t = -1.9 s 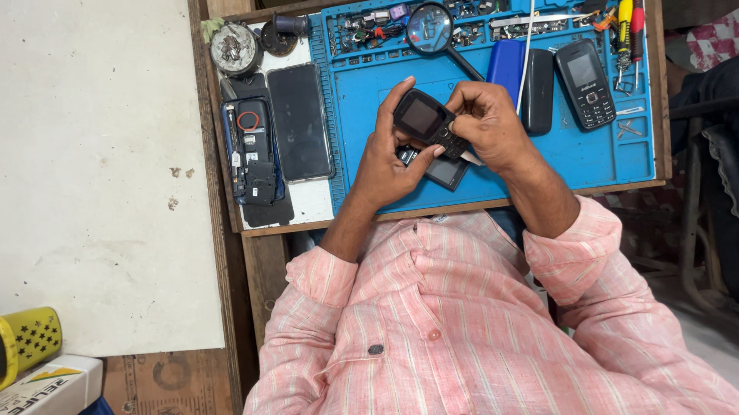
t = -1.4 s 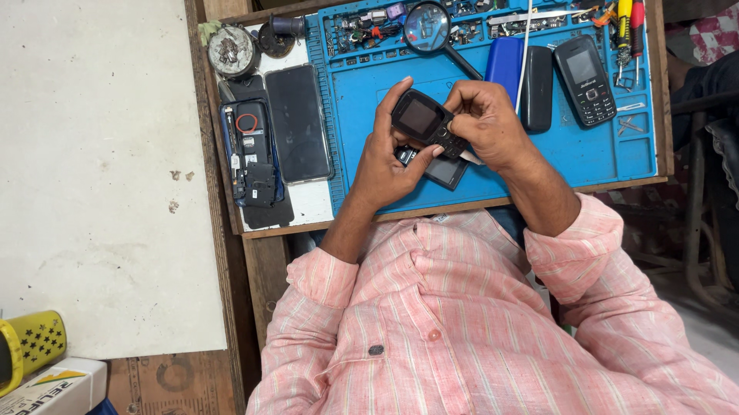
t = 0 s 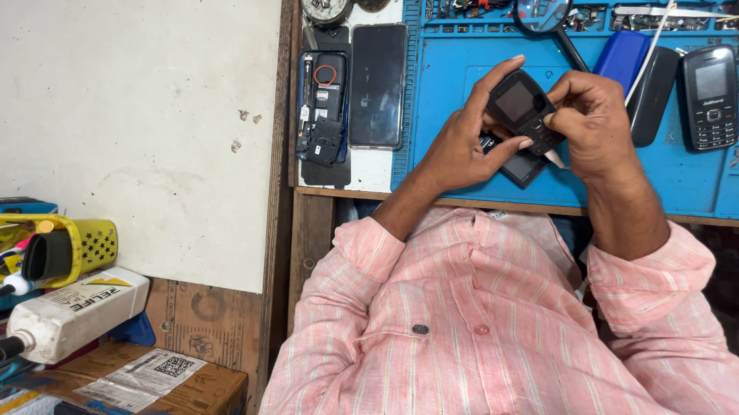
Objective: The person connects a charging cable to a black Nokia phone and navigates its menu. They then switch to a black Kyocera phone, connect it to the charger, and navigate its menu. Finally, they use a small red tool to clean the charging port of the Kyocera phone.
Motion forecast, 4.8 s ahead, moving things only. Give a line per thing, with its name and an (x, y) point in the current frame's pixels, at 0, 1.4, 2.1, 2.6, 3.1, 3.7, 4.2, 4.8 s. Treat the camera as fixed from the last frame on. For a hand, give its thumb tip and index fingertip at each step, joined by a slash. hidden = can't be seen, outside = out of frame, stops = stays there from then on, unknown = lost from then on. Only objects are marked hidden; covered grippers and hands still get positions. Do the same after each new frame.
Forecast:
black Nokia keypad phone: (528, 113) (517, 112) (517, 109) (518, 110) (519, 106) (515, 104) (522, 115) (513, 119)
white charging cable: (639, 76) (639, 76) (639, 76) (639, 76) (639, 76) (639, 76) (642, 91) (690, 91)
left hand: (528, 146)/(514, 58) (528, 137)/(504, 56) (523, 137)/(505, 54) (523, 137)/(505, 55) (522, 135)/(501, 54) (517, 131)/(484, 53) (523, 139)/(497, 62) (522, 164)/(485, 56)
right hand: (552, 117)/(549, 118) (539, 113)/(540, 111) (535, 108)/(539, 110) (538, 109)/(538, 110) (550, 117)/(540, 95) (539, 149)/(575, 103) (546, 144)/(567, 114) (544, 148)/(558, 139)

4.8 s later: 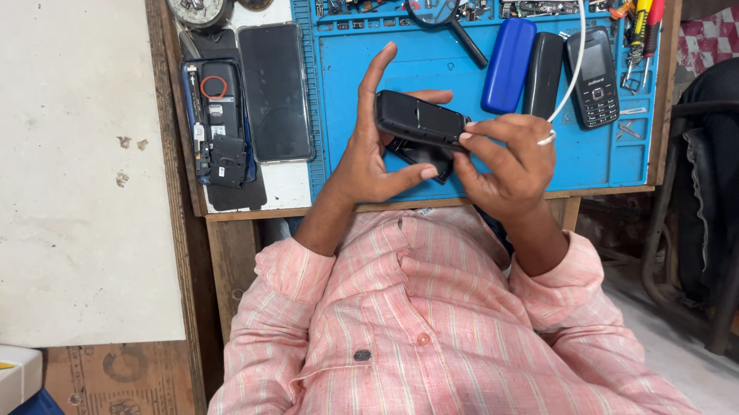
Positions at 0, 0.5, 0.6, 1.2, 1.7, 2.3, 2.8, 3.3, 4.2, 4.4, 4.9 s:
black Nokia keypad phone: (421, 121) (412, 127) (412, 128) (412, 132) (411, 129) (411, 128) (407, 127) (400, 122) (407, 124) (416, 128) (439, 123)
white charging cable: (574, 78) (572, 77) (571, 77) (579, 69) (580, 70) (579, 70) (578, 65) (571, 65) (577, 64) (581, 67) (542, 67)
left hand: (436, 168)/(382, 56) (411, 154)/(398, 80) (409, 156)/(399, 82) (406, 159)/(411, 88) (408, 153)/(413, 101) (407, 152)/(411, 98) (404, 150)/(407, 96) (394, 147)/(397, 84) (403, 147)/(404, 82) (416, 153)/(415, 84) (427, 137)/(429, 93)
right hand: (456, 146)/(466, 138) (442, 149)/(446, 150) (442, 149)/(446, 151) (447, 149)/(449, 151) (443, 149)/(487, 135) (440, 150)/(478, 131) (436, 150)/(478, 132) (441, 151)/(472, 142) (442, 151)/(464, 139) (441, 151)/(457, 136) (464, 133)/(473, 108)

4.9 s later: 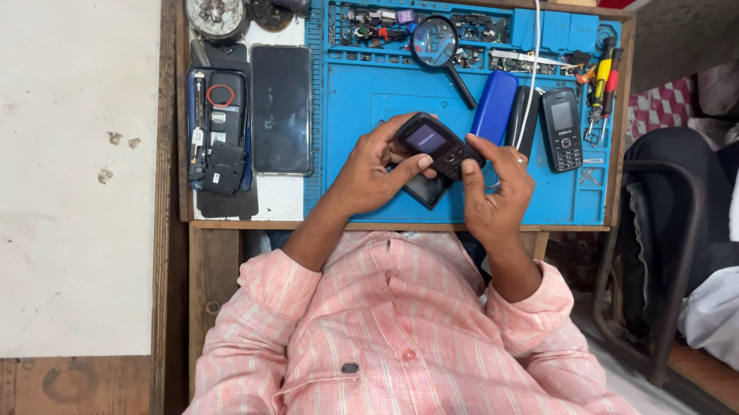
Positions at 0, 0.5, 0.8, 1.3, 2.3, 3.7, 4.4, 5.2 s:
black Nokia keypad phone: (440, 146) (426, 133) (426, 133) (421, 136) (426, 139) (424, 147) stops
left hand: (428, 158)/(433, 119) (418, 144)/(400, 83) (419, 143)/(402, 83) (415, 140)/(400, 85) (428, 166)/(425, 101) (429, 174)/(425, 115) stops
right hand: (462, 157)/(471, 136) (432, 176)/(463, 132) (426, 177)/(460, 136) (424, 178)/(457, 140) (427, 181)/(458, 140) (436, 182)/(459, 140) (435, 181)/(459, 139) (515, 129)/(529, 106)

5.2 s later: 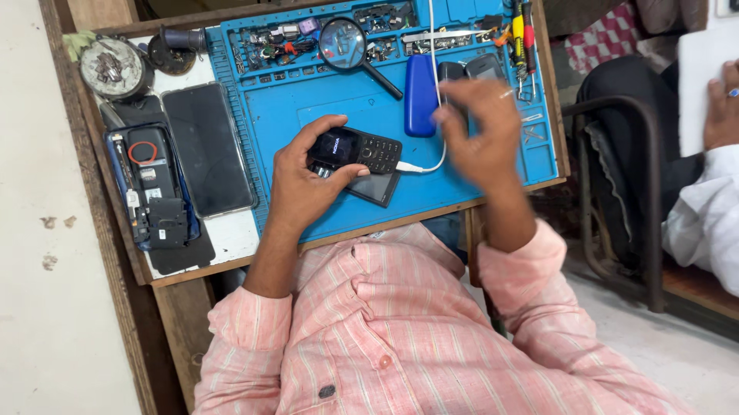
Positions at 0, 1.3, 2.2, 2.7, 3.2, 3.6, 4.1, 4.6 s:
blue phone back cover: (420, 96) (420, 96) (420, 96) (420, 96) (420, 96) (420, 96) (423, 89) (446, 88)
right hand: (436, 113)/(444, 88) (409, 149)/(419, 119) (371, 181)/(378, 144) (372, 181)/(378, 143) (372, 182)/(379, 143) (371, 184)/(378, 140) (397, 161)/(405, 98) (407, 149)/(422, 103)

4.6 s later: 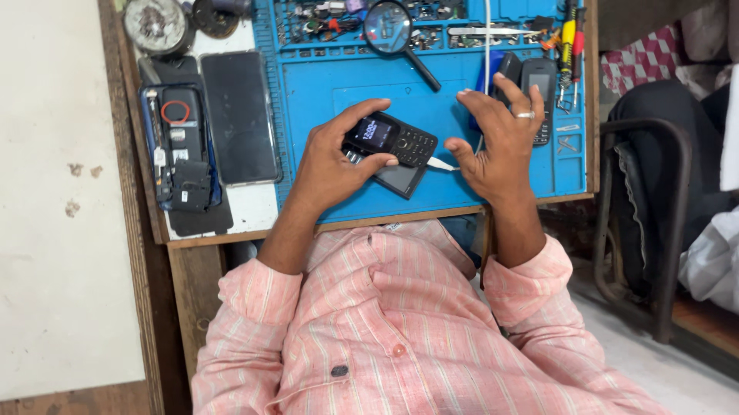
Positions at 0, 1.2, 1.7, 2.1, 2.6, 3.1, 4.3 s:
blue phone back cover: (488, 83) (478, 94) stops
black phone back cover: (508, 78) (490, 102) stops
right hand: (442, 140)/(461, 96) (422, 139)/(411, 134) (423, 139)/(412, 134) (421, 139)/(414, 135) (423, 141)/(414, 135) (422, 138)/(416, 135) (418, 160)/(411, 147)

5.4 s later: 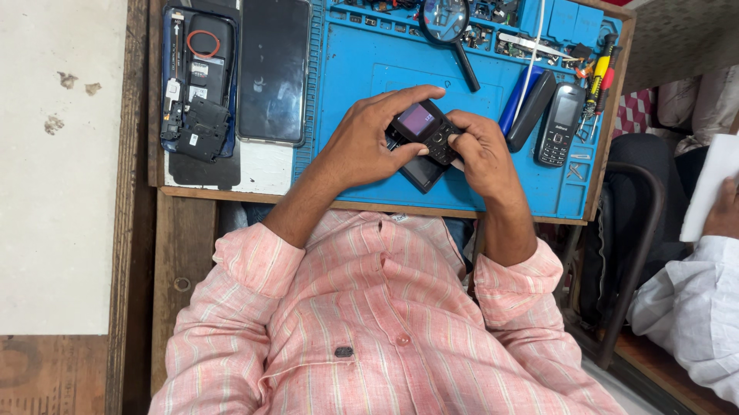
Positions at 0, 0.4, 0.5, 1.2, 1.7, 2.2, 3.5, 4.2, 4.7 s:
right hand: (456, 139)/(439, 142) (446, 156)/(437, 134) (444, 156)/(439, 135) (453, 146)/(435, 136) (458, 146)/(437, 132) (444, 157)/(436, 134) (469, 145)/(440, 126) (454, 160)/(438, 125) (450, 159)/(436, 125)

